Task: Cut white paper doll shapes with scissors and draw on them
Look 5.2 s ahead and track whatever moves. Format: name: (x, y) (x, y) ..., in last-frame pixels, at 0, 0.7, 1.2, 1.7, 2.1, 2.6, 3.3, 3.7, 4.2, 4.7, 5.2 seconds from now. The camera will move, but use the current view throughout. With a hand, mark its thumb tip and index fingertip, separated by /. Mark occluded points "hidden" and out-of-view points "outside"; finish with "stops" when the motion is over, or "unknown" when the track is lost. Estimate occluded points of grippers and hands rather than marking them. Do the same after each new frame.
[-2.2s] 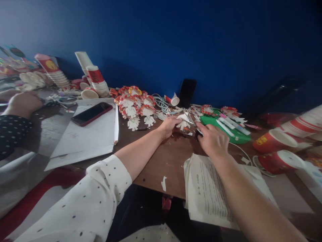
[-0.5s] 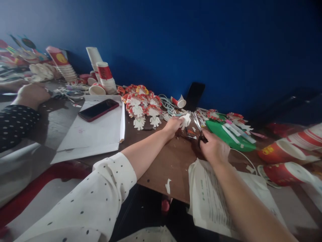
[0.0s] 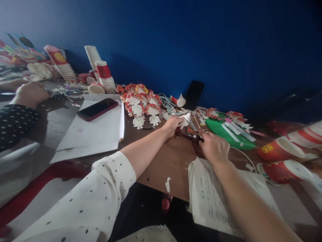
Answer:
white paper doll cutout: (186, 120) (186, 120) (193, 127) (188, 121) (184, 117) (182, 114) (185, 115) (189, 119) (189, 121) stops
black-handled scissors: (197, 132) (199, 131) (208, 125) (203, 123) (201, 129) (198, 134) stops
left hand: (184, 118)/(185, 119) (185, 119)/(186, 119) (194, 125)/(192, 125) (189, 119)/(187, 120) (186, 117)/(183, 116) (184, 114)/(183, 112) (188, 116)/(185, 115) (191, 119)/(189, 116) (193, 121)/(190, 118) (194, 122)/(191, 120) (194, 122)/(191, 120)
right hand: (201, 139)/(198, 129) (198, 136)/(199, 130) (198, 124)/(199, 121) (194, 125)/(196, 120) (193, 129)/(194, 133) (189, 136)/(191, 139) (190, 134)/(190, 137) (191, 132)/(191, 136) (192, 132)/(192, 137) (190, 133)/(191, 135) (189, 132)/(190, 135)

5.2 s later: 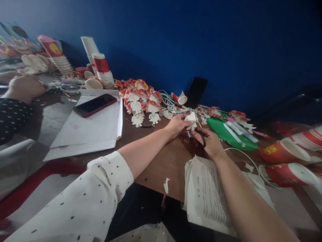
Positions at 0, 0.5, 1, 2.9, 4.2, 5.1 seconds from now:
white paper doll cutout: (191, 120) (192, 119) (192, 119) hidden (197, 130) (198, 118)
black-handled scissors: (199, 133) (198, 133) (198, 133) (212, 127) (215, 127) (216, 127)
right hand: (189, 131)/(191, 134) (189, 130)/(192, 135) (189, 130)/(192, 135) (202, 126)/(203, 122) (204, 126)/(207, 121) (204, 126)/(208, 121)

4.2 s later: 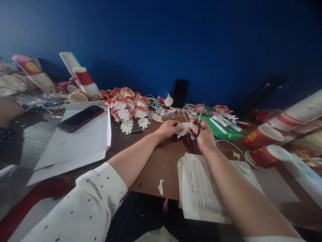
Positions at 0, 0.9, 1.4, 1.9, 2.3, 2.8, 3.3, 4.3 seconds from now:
white paper doll cutout: (184, 128) (184, 117) (181, 116) (175, 110) stops
black-handled scissors: (199, 123) (200, 123) (196, 123) (186, 129) stops
left hand: (184, 128)/(182, 128) (186, 121)/(182, 123) (184, 121)/(180, 124) (179, 115)/(174, 119) stops
right hand: (190, 124)/(192, 118) (190, 123)/(193, 118) (186, 124)/(189, 120) (179, 129)/(178, 132) (179, 129)/(181, 135) (179, 129)/(181, 136) (179, 130)/(178, 132) (178, 129)/(180, 135)

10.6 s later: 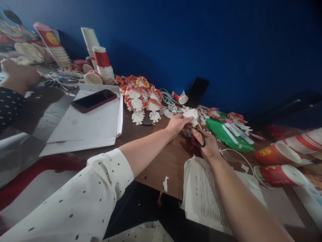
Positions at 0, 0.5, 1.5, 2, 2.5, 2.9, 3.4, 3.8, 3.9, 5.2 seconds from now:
left hand: (193, 117)/(190, 120) (195, 119)/(191, 122) (198, 121)/(194, 121) (199, 121)/(194, 122) unknown

